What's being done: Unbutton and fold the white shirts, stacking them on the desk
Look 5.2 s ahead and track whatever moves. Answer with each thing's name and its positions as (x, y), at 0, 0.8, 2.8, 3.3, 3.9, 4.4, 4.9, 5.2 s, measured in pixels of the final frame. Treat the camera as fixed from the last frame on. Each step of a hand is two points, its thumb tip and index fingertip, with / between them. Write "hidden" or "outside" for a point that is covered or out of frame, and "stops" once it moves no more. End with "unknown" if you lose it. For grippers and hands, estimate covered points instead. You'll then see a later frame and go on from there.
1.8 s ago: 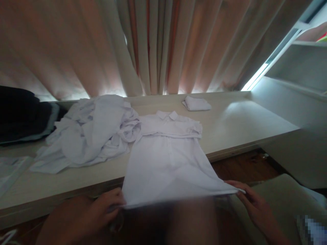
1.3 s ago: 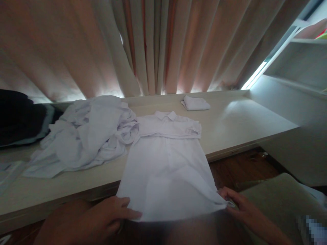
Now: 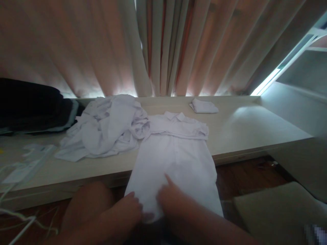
white collared shirt: (174, 165) (174, 163) (180, 133) (166, 143) (172, 149) (169, 150) (166, 149) (169, 154)
right hand: (162, 205)/(162, 208) (218, 217)/(208, 203) (162, 165)/(161, 146) (155, 176)/(150, 167) (190, 149)/(183, 149) (183, 149)/(184, 141) (178, 152)/(179, 145) (184, 163)/(188, 156)

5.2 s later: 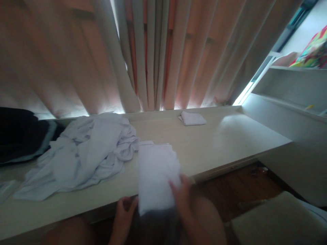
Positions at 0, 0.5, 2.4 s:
white collared shirt: (157, 177) (158, 189) (161, 171)
left hand: (136, 195)/(133, 197) (138, 206)/(138, 202) (148, 160)/(146, 165)
right hand: (174, 187)/(178, 177) (178, 203)/(179, 190) (180, 166)/(179, 166)

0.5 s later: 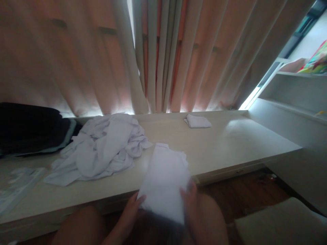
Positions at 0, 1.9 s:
white collared shirt: (166, 182) (167, 169)
left hand: (147, 197)/(146, 194) (155, 157)/(153, 162)
right hand: (184, 195)/(185, 184) (185, 164)/(184, 165)

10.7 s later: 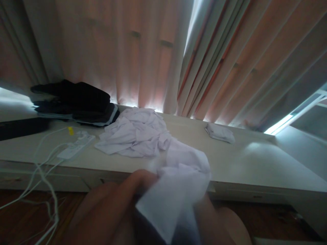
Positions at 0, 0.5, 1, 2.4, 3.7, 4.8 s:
white collared shirt: hidden (158, 225) (177, 215) (192, 214) (182, 214) (185, 207)

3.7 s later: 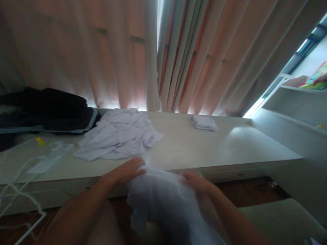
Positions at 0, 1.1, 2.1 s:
white collared shirt: (166, 203) (165, 195) (183, 204)
right hand: (181, 181)/(182, 183) (187, 160)/(189, 163) (186, 167)/(184, 173)

